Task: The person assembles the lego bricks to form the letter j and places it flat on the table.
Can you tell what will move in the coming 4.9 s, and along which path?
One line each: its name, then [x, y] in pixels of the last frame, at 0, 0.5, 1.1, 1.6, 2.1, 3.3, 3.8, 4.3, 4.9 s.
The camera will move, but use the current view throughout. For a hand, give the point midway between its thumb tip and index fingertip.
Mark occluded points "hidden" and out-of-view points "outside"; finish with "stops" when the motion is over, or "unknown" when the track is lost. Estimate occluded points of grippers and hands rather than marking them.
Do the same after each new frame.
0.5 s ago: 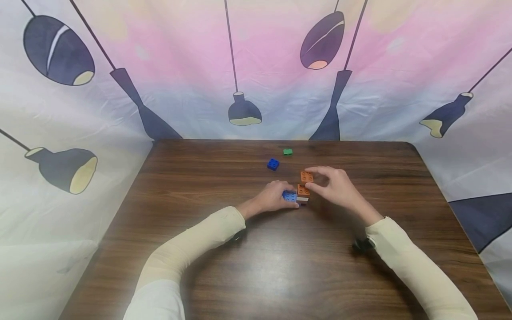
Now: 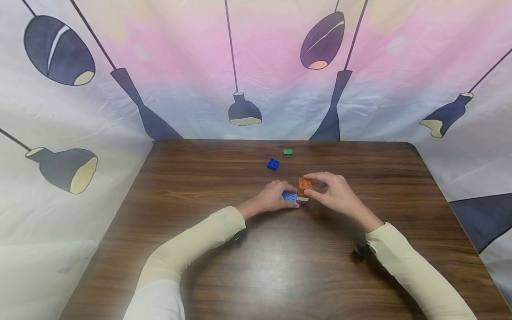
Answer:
right hand: [298, 185] [298, 187] [298, 188] [297, 190] [297, 189] [298, 167] [284, 163] [272, 164] [267, 164]

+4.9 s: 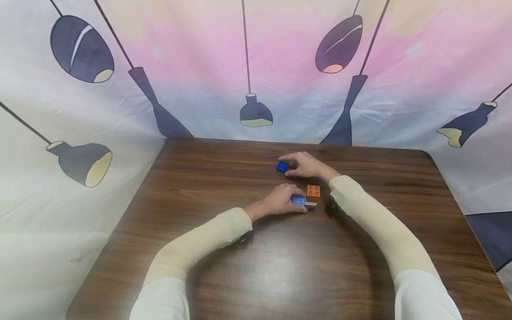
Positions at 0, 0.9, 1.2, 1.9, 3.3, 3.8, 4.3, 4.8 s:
dark blue square lego brick: [282, 167] [286, 166] [291, 162] [302, 162] [315, 186] stops
right hand: [276, 167] [278, 166] [283, 163] [295, 163] [307, 188] stops

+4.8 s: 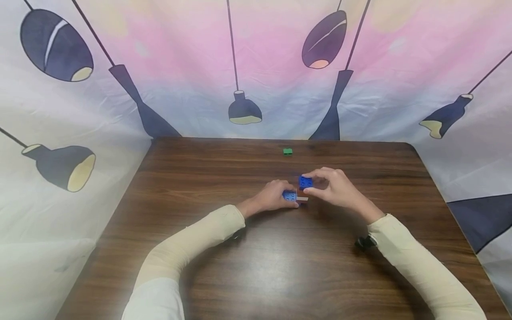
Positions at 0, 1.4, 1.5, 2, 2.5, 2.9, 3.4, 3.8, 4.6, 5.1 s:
dark blue square lego brick: [306, 182] [305, 183] [305, 182] [304, 183] [305, 179] [302, 167] [301, 162] [301, 160] [298, 163] [297, 163]
blue, orange and white lego assembly: [296, 196] [296, 197] [296, 197] [296, 197] [296, 197] [296, 193] [296, 190] stops
left hand: [292, 199] [292, 198] [290, 197] [278, 196] [277, 197] [277, 191] [276, 188] [275, 185] [274, 182] [279, 183]
right hand: [298, 184] [299, 187] [299, 187] [300, 185] [298, 180] [297, 168] [297, 165] [296, 165] [294, 166] [291, 150]

